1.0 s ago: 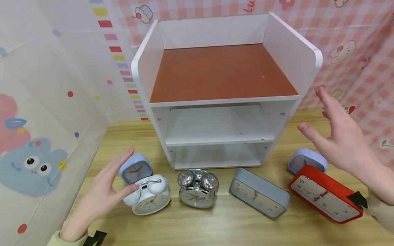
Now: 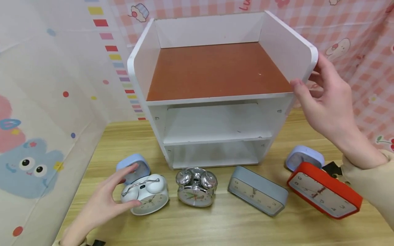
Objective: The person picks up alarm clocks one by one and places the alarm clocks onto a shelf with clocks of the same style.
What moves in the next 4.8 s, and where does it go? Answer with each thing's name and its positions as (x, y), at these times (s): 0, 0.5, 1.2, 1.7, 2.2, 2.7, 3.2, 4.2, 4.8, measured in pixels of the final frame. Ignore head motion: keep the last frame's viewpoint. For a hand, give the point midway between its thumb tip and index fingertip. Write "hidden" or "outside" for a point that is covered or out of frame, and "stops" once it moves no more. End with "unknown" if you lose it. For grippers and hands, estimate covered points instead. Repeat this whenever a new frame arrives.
white twin-bell alarm clock: (147, 195) (147, 195) (146, 194) (146, 194) (145, 194) (134, 189) (130, 177) (163, 154) (170, 128)
left hand: (142, 181) (146, 184) (146, 186) (147, 186) (147, 186) (132, 181) (130, 173) (161, 152) (168, 126)
right hand: (292, 69) (293, 64) (292, 68) (291, 69) (288, 73) (286, 76) stops

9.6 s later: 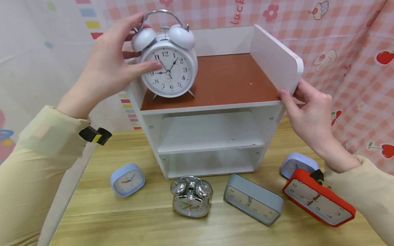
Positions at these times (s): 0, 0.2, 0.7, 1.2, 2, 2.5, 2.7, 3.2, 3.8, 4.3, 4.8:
left hand: (156, 45) (156, 45) (154, 45) (146, 43) (141, 97) (152, 141) (157, 152) (168, 169) (177, 179) (183, 182) (185, 183)

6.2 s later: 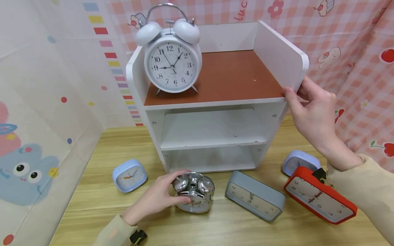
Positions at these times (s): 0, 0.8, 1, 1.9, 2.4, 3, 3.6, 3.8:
silver twin-bell alarm clock: (194, 193) (194, 193) (194, 193) (193, 185) (201, 171) (212, 148) (227, 109) (232, 91)
left hand: (191, 182) (191, 183) (191, 183) (188, 179) (195, 167) (204, 145) (213, 108) (217, 91)

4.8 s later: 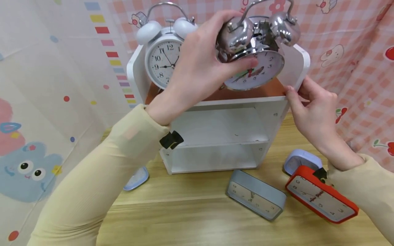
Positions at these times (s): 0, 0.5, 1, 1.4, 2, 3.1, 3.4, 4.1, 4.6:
left hand: (247, 46) (247, 46) (249, 40) (253, 38) (252, 32) (249, 25) (249, 25) (253, 18) unknown

